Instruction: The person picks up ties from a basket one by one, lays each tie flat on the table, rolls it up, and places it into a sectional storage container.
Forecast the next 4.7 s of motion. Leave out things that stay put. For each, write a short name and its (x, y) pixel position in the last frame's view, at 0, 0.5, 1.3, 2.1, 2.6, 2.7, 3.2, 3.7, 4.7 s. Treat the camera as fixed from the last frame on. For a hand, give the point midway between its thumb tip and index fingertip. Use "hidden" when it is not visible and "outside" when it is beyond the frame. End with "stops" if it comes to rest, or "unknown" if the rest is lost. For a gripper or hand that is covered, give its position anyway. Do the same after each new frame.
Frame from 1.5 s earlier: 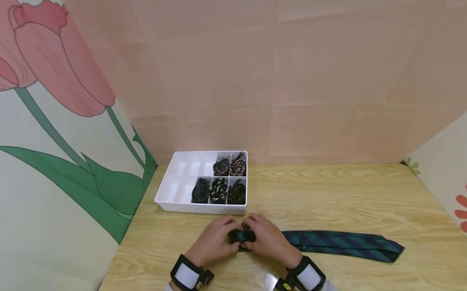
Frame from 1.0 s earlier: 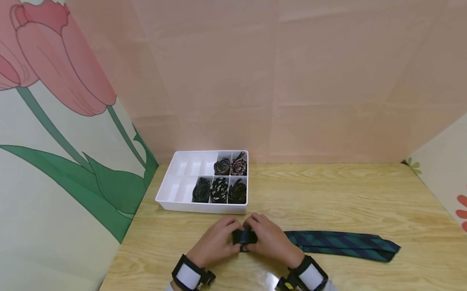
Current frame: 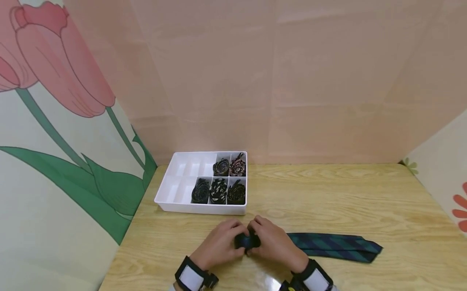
green and navy striped tie: (304, 242) (300, 242) (299, 244) (254, 247) (257, 246) stops
left hand: (258, 243) (261, 243) (263, 245) (266, 248) (268, 248) stops
right hand: (259, 242) (262, 243) (266, 245) (269, 245) stops

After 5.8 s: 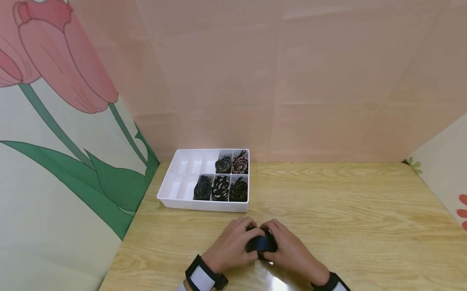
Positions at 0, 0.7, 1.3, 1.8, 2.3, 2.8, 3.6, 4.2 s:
green and navy striped tie: (262, 242) (262, 243) (264, 243) (265, 241) (255, 222) (256, 232) (258, 229) (245, 217)
left hand: (274, 244) (276, 245) (279, 245) (275, 234) (271, 220) (272, 233) (272, 230) (259, 215)
right hand: (274, 242) (275, 243) (275, 243) (277, 242) (272, 226) (272, 234) (272, 234) (271, 211)

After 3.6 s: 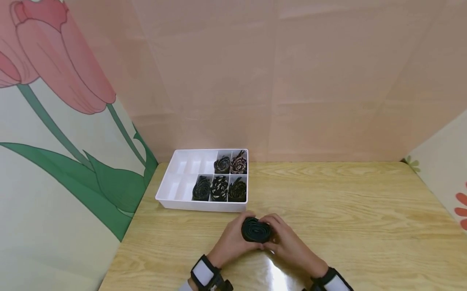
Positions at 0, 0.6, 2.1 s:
green and navy striped tie: (257, 230) (244, 217) (209, 157)
left hand: (271, 230) (258, 216) (221, 157)
right hand: (271, 234) (270, 211) (257, 196)

